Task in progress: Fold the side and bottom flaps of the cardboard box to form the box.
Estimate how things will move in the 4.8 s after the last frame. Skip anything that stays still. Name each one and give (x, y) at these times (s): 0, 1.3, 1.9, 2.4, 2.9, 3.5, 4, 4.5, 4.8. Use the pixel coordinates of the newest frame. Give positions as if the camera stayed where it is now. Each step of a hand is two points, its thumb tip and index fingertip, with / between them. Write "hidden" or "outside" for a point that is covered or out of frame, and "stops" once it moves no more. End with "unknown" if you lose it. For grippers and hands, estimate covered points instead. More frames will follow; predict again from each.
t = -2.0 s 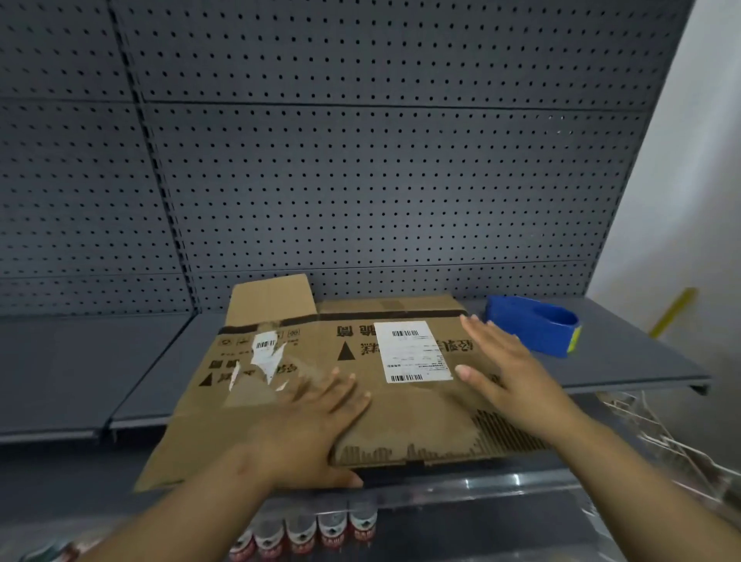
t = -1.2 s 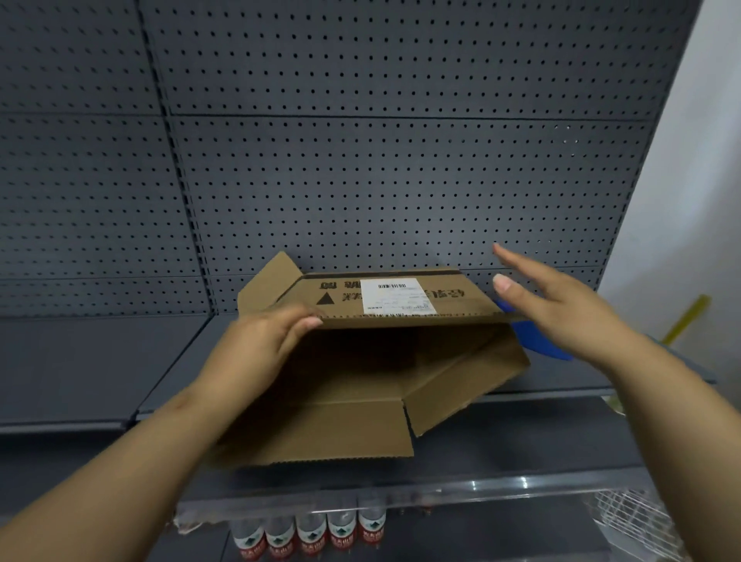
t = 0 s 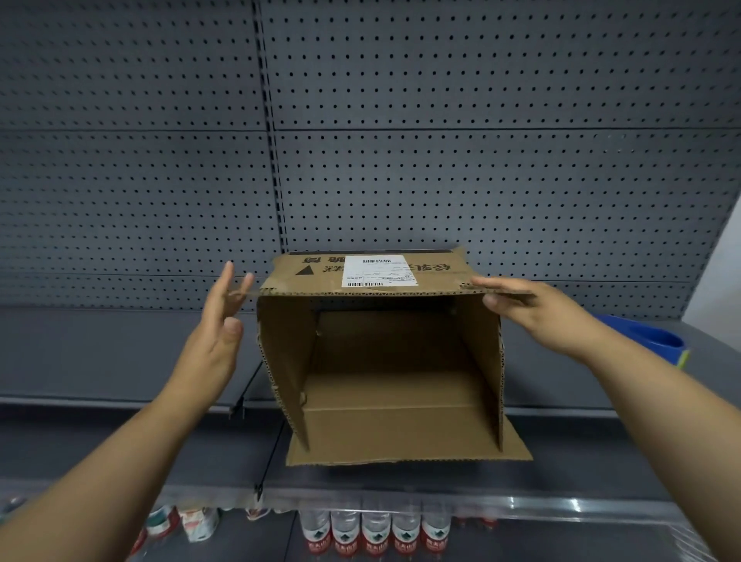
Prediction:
brown cardboard box: (386, 356) (398, 341) (399, 338) (390, 335) (392, 335) (393, 331) (392, 330) (391, 324) (392, 321)
left hand: (240, 318)/(233, 257) (329, 317)/(278, 253) (319, 376)/(320, 294) (322, 334)/(326, 291) (321, 336)/(330, 292) (319, 343)/(332, 292) (354, 346)/(339, 288) (412, 373)/(418, 284) (437, 365)/(428, 274)
right hand: (479, 296)/(462, 277) (491, 315)/(497, 256) (497, 387)/(487, 288) (468, 341)/(468, 285) (436, 456)/(405, 348) (432, 363)/(434, 275) (434, 360)/(434, 280) (438, 359)/(438, 277) (443, 350)/(450, 264)

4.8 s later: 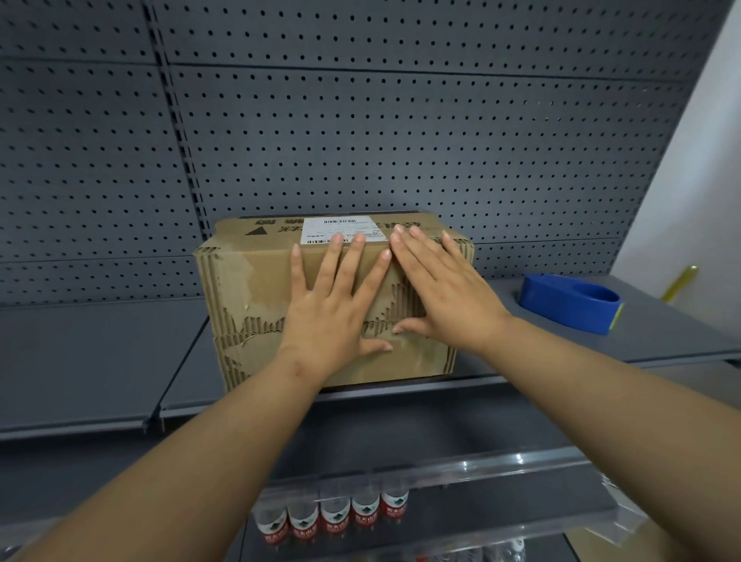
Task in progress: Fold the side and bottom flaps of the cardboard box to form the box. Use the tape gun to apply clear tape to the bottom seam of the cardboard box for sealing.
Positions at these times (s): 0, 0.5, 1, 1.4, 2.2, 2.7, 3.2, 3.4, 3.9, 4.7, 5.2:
brown cardboard box: (336, 301) (330, 300) (318, 304) (321, 307) (319, 306) (311, 307) (334, 300) stops
blue tape gun: (570, 304) (570, 304) (576, 298) (558, 295) (430, 241) (382, 273) (368, 329) (376, 347) (373, 345) (375, 347) (375, 337)
left hand: (389, 346)/(375, 244) (409, 340)/(407, 241) (412, 341)/(403, 252) (412, 345)/(409, 266) (377, 344)/(369, 278) (314, 347)/(312, 293) (299, 336)/(287, 290) (297, 335)/(287, 285) (247, 344)/(272, 282) (286, 319)/(316, 319) (304, 315)/(314, 306)
right hand: (395, 329)/(398, 230) (508, 242)/(515, 214) (557, 309)/(569, 275) (553, 300)/(548, 276) (423, 276)/(421, 215) (382, 311)/(365, 268) (372, 358)/(357, 317) (380, 380)/(365, 339) (376, 383)/(359, 338) (379, 382)/(363, 339) (379, 372)/(364, 326)

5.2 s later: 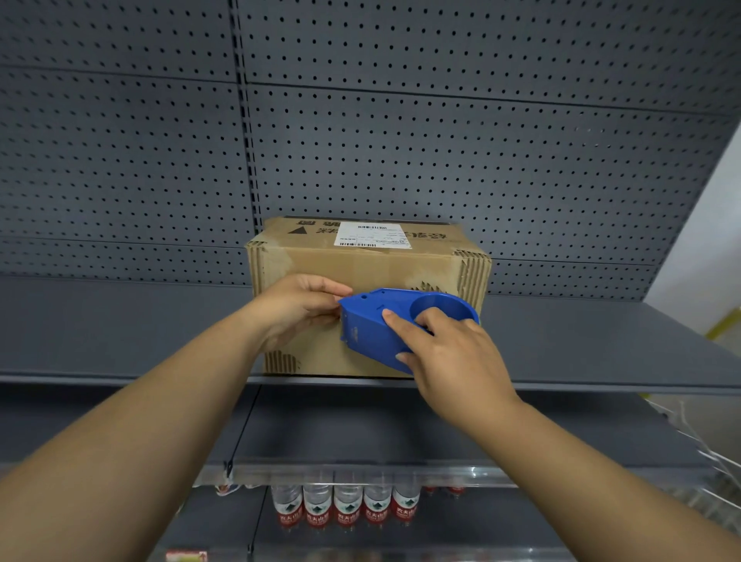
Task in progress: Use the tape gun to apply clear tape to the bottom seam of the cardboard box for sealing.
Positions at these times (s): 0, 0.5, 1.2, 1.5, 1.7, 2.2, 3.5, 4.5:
blue tape gun: (405, 326) (404, 324) (407, 326) (402, 327) (397, 329) (377, 331) (341, 338) (340, 336)
left hand: (344, 302)/(353, 296) (343, 299)/(349, 293) (338, 302)/(339, 298) (336, 305)/(337, 299) (329, 308)/(329, 302) (314, 305)/(314, 301) (282, 314)/(282, 309) (280, 313)/(278, 312)
right hand: (406, 358)/(396, 316) (400, 370)/(379, 318) (414, 355)/(379, 298) (423, 379)/(388, 318) (416, 378)/(381, 318) (373, 350)/(342, 286) (340, 372)/(317, 306) (346, 391)/(328, 316)

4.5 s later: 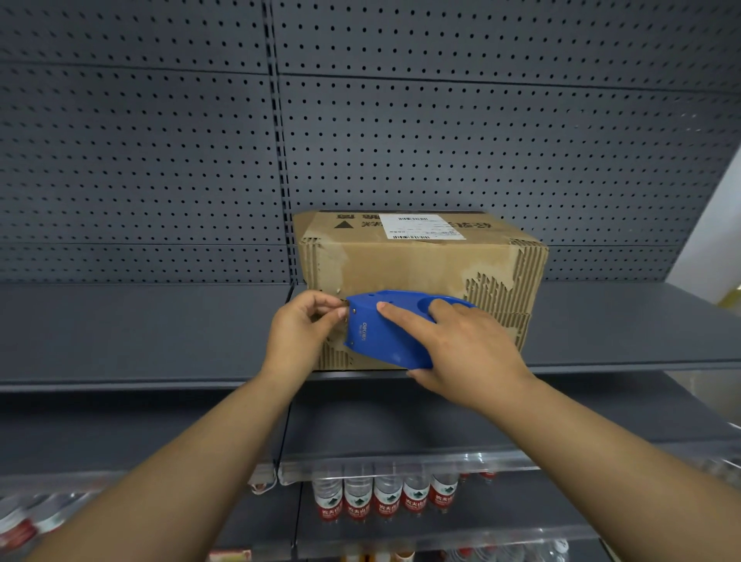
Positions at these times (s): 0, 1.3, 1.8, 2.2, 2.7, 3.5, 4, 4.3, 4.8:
blue tape gun: (408, 328) (389, 322) (385, 317) (381, 315) (383, 313) (387, 315) (392, 319) (395, 322) (420, 320)
left hand: (342, 307)/(344, 306) (309, 299)/(313, 302) (304, 290)/(309, 294) (303, 285)/(305, 288) (304, 283)/(307, 282) (317, 281)/(322, 294) (332, 284)/(322, 261) (331, 290)/(318, 262) (333, 289)/(324, 264)
right hand: (418, 382)/(394, 308) (389, 342)/(359, 273) (383, 336)/(354, 269) (380, 338)/(352, 269) (389, 350)/(362, 281) (395, 358)/(372, 288) (400, 366)/(373, 295) (386, 353)/(358, 281) (415, 347)/(380, 281)

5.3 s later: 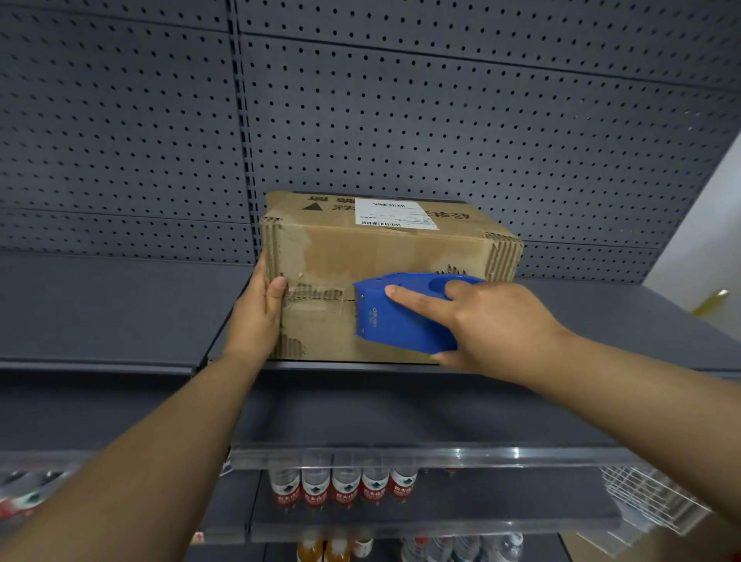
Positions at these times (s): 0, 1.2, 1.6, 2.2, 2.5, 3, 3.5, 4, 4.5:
brown cardboard box: (388, 279) (393, 276) (397, 277) (401, 280) (402, 280) (407, 280) (399, 282) (406, 280) (412, 281)
blue tape gun: (420, 312) (420, 312) (428, 312) (470, 317) (504, 316) (502, 320) (504, 313) (527, 313) (564, 319)
left hand: (280, 272)/(272, 245) (345, 269)/(331, 225) (347, 268)/(335, 223) (348, 265)/(334, 219) (345, 266)/(327, 219) (349, 265)/(330, 222) (431, 282)/(448, 246) stops
right hand: (418, 346)/(383, 270) (409, 338)/(379, 271) (420, 341)/(386, 273) (490, 380)/(454, 298) (518, 381)/(488, 293) (515, 383)/(486, 311) (518, 376)/(487, 301) (536, 369)/(513, 288) (570, 374)/(548, 296)

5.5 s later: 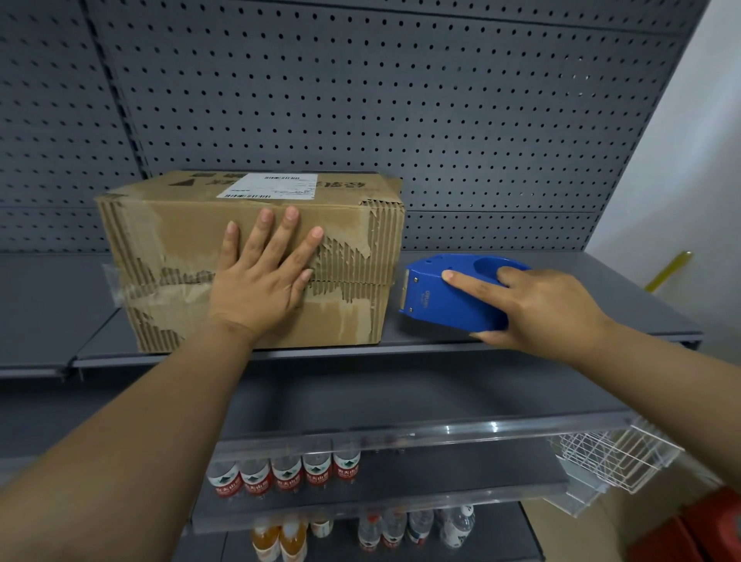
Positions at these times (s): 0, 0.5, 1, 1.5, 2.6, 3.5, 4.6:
blue tape gun: (467, 292) (455, 289) (467, 287) (472, 288) (445, 271) (446, 270) (432, 262)
left hand: (307, 262)/(316, 220) (334, 271)/(347, 221) (360, 277)/(381, 243) (356, 276)/(378, 243) (356, 281)/(376, 250) (357, 282)/(378, 251) (368, 288)/(394, 266)
right hand: (478, 349)/(451, 271) (461, 349)/(439, 269) (474, 339)/(449, 272) (486, 321)/(460, 270) (450, 324)/(416, 261) (443, 302)/(402, 247) (421, 289)/(432, 229)

